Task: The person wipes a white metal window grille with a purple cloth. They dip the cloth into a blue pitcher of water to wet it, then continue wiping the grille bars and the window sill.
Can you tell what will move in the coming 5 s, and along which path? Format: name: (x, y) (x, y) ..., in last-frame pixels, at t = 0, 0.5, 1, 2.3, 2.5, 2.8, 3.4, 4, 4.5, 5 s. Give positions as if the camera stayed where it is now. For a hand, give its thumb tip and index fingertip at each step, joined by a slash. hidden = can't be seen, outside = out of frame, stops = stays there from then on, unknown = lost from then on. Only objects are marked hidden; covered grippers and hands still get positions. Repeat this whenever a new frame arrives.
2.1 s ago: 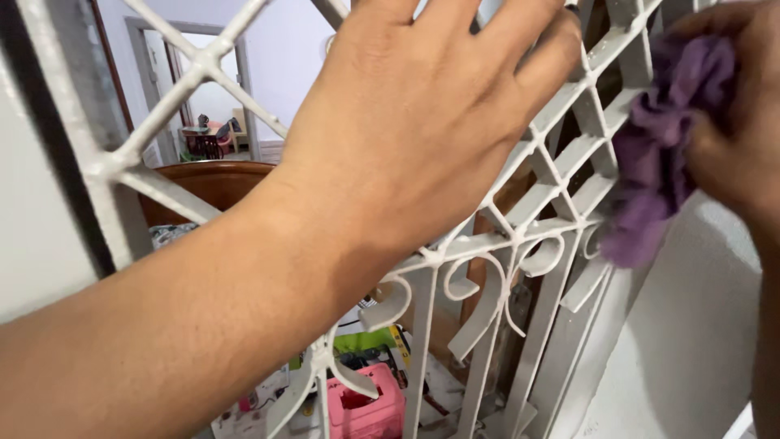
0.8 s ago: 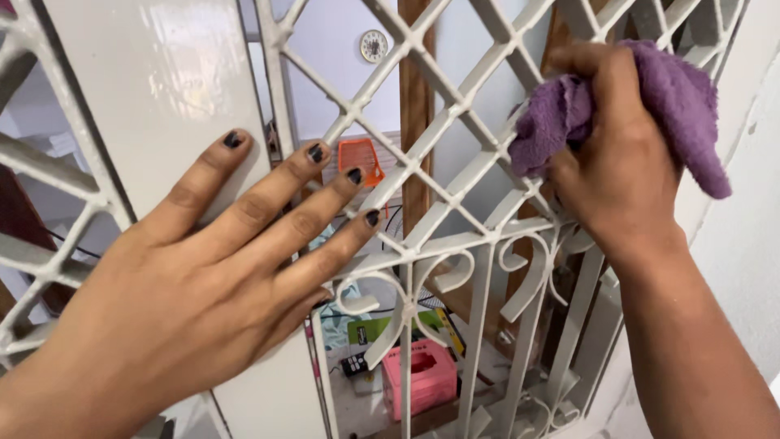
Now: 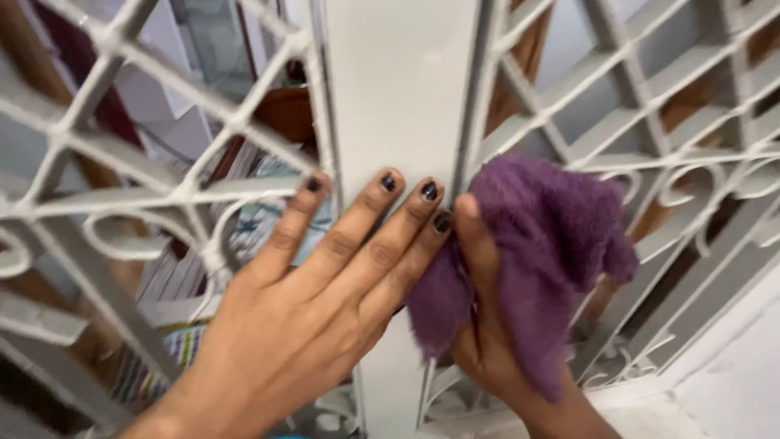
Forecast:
purple cloth: (536, 256) (357, 292) (282, 239) (171, 384) outside (269, 409) outside outside (250, 437) outside
left hand: (382, 293)/(424, 221) (163, 273)/(130, 172) (117, 304)/(109, 239) outside/(138, 358) outside/(166, 399) outside/(193, 432) outside/(178, 422) outside/(179, 402) outside/(210, 395) outside/(157, 374)
right hand: (452, 273)/(477, 203) (278, 311)/(238, 263) (167, 273)/(141, 201) (207, 406)/(210, 343) outside/(192, 423) outside outside/(233, 424) outside (281, 433)/(262, 398) outside/(210, 416)

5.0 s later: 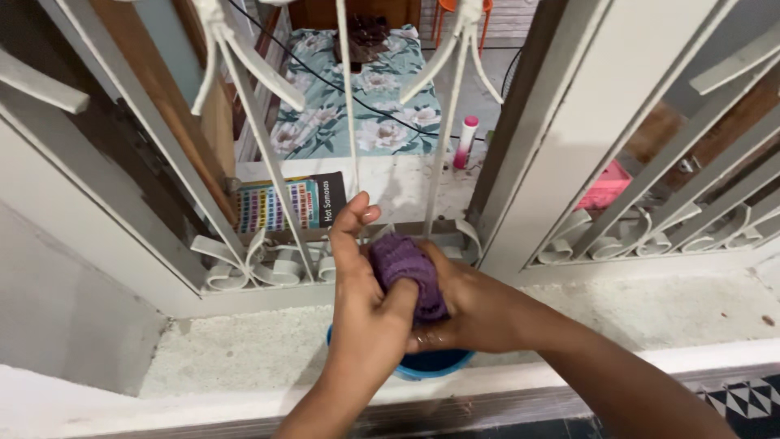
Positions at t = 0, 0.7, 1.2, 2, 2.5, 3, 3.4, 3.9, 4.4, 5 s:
purple cloth: (407, 276) (420, 281) (405, 306) (415, 312) (415, 320) (400, 311) (412, 306) (439, 305) (434, 309) (422, 314)
left hand: (407, 284)/(369, 198) (409, 302)/(402, 248) (423, 326)/(404, 256) (399, 331)/(383, 289) (387, 312)/(386, 255) (429, 343)/(417, 285) (424, 338)/(406, 340) (410, 339)/(403, 325) (415, 339)/(395, 310) (447, 342)/(450, 309)
right hand: (410, 344)/(399, 248) (424, 328)/(404, 259) (419, 327)/(398, 266) (424, 318)/(419, 295) (428, 332)/(419, 318) (439, 312)/(409, 282) (440, 291)/(422, 275) (446, 300)/(434, 291) (448, 317)/(438, 300) (429, 298)/(411, 281)

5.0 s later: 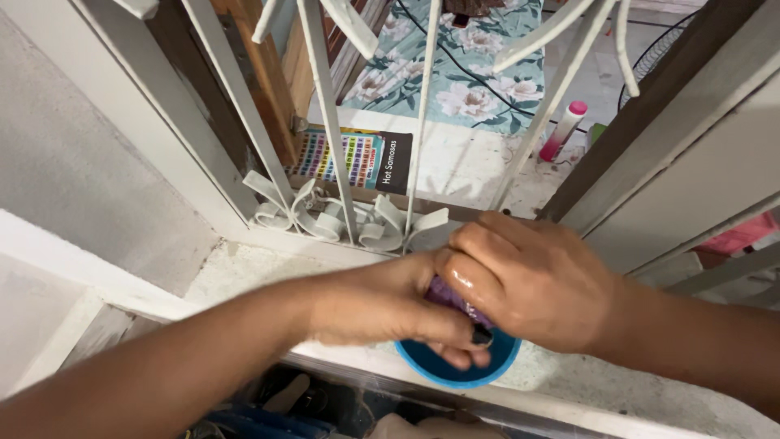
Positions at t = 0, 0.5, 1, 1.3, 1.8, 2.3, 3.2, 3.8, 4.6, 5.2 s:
purple cloth: (453, 299) (462, 301) (462, 302) (469, 293) (466, 283) (474, 305) (477, 294) (470, 298) (443, 261) (598, 314)
left hand: (471, 336)/(483, 305) (460, 330)/(435, 323) (411, 318)/(425, 294) (424, 294)/(426, 275) (446, 329)/(436, 255) (466, 340)/(444, 321) (433, 272)/(425, 276) (433, 267)/(428, 263) (437, 298)/(403, 225) (572, 313)/(639, 265)
right hand: (466, 286)/(455, 263) (488, 288)/(481, 267) (465, 314)/(471, 287) (458, 325)/(478, 307) (481, 309)/(481, 268) (500, 292)/(480, 253) (470, 323)/(478, 305) (459, 337)/(452, 314) (482, 291)/(463, 239) (589, 321)/(626, 308)

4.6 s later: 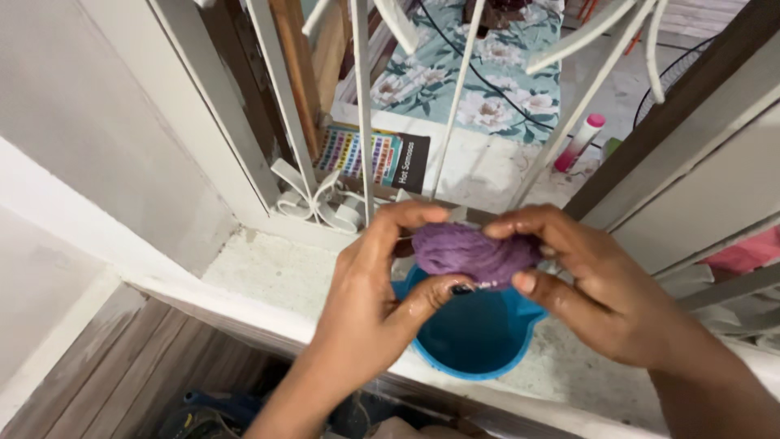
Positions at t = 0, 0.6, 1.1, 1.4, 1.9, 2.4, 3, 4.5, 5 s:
purple cloth: (473, 254) (624, 309) outside outside outside outside (704, 229) (424, 295) (422, 312)
blue plastic pitcher: (469, 320) (469, 320) (469, 320) (469, 320) (469, 320) (469, 320) (457, 328) (259, 249) (259, 249)
left hand: (467, 287)/(438, 217) (599, 307)/(667, 260) outside outside outside (488, 280)/(482, 251) (406, 286)/(412, 266) (248, 253)/(246, 223) (406, 271)/(414, 223)
right hand: (509, 284)/(491, 235) (614, 319)/(651, 307) outside outside (772, 321)/(775, 297) outside (676, 234)/(741, 203) (418, 306)/(423, 272) (420, 300)/(421, 282)

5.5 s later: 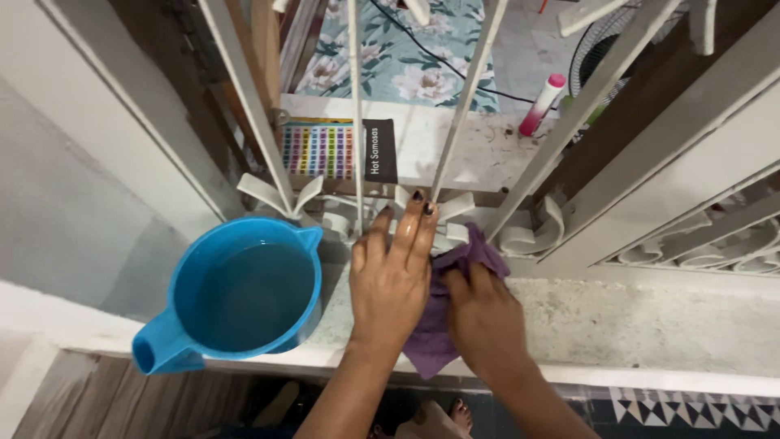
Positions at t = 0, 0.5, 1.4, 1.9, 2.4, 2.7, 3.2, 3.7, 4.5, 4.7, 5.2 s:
purple cloth: (445, 302) (444, 304) (447, 301) (437, 309) (475, 317) (490, 307) (494, 308) (523, 281) (568, 287) (542, 287) (521, 277)
left hand: (421, 251)/(427, 207) (421, 244)/(423, 203) (421, 241)/(420, 207) (421, 241)/(426, 204) (426, 240)/(427, 201) (475, 221)/(483, 183) (474, 202)/(481, 161) (500, 204)/(500, 173) (494, 198)/(504, 178) stops
right hand: (460, 300)/(451, 278) (468, 298)/(462, 288) (458, 305)/(447, 289) (457, 308)/(447, 286) (511, 317)/(494, 285) (499, 285)/(492, 266) (507, 279)/(500, 258) (530, 256)/(528, 213) (569, 259)/(557, 228) (551, 257)/(540, 234) (535, 293)/(525, 273)

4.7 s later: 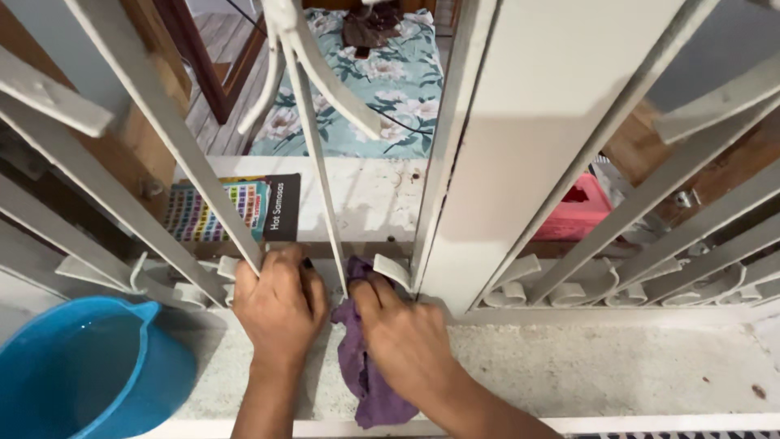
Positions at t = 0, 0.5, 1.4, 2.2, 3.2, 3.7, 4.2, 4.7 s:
purple cloth: (366, 351) (356, 340) (377, 353) (320, 334) (316, 336) (307, 358) (312, 358) (318, 349)
left hand: (303, 268)/(298, 249) (298, 266)/(295, 246) (307, 271)/(297, 239) (295, 292)/(297, 283) (295, 311)/(308, 253) (299, 303)/(309, 238) (309, 296)/(316, 245) (307, 293)/(311, 237)
right hand: (377, 319)/(364, 296) (371, 357)/(360, 336) (400, 345)/(385, 313) (335, 348)/(336, 320) (329, 312)/(335, 289) (326, 337)/(331, 297) (334, 349)/(335, 294) (341, 348)/(332, 286)

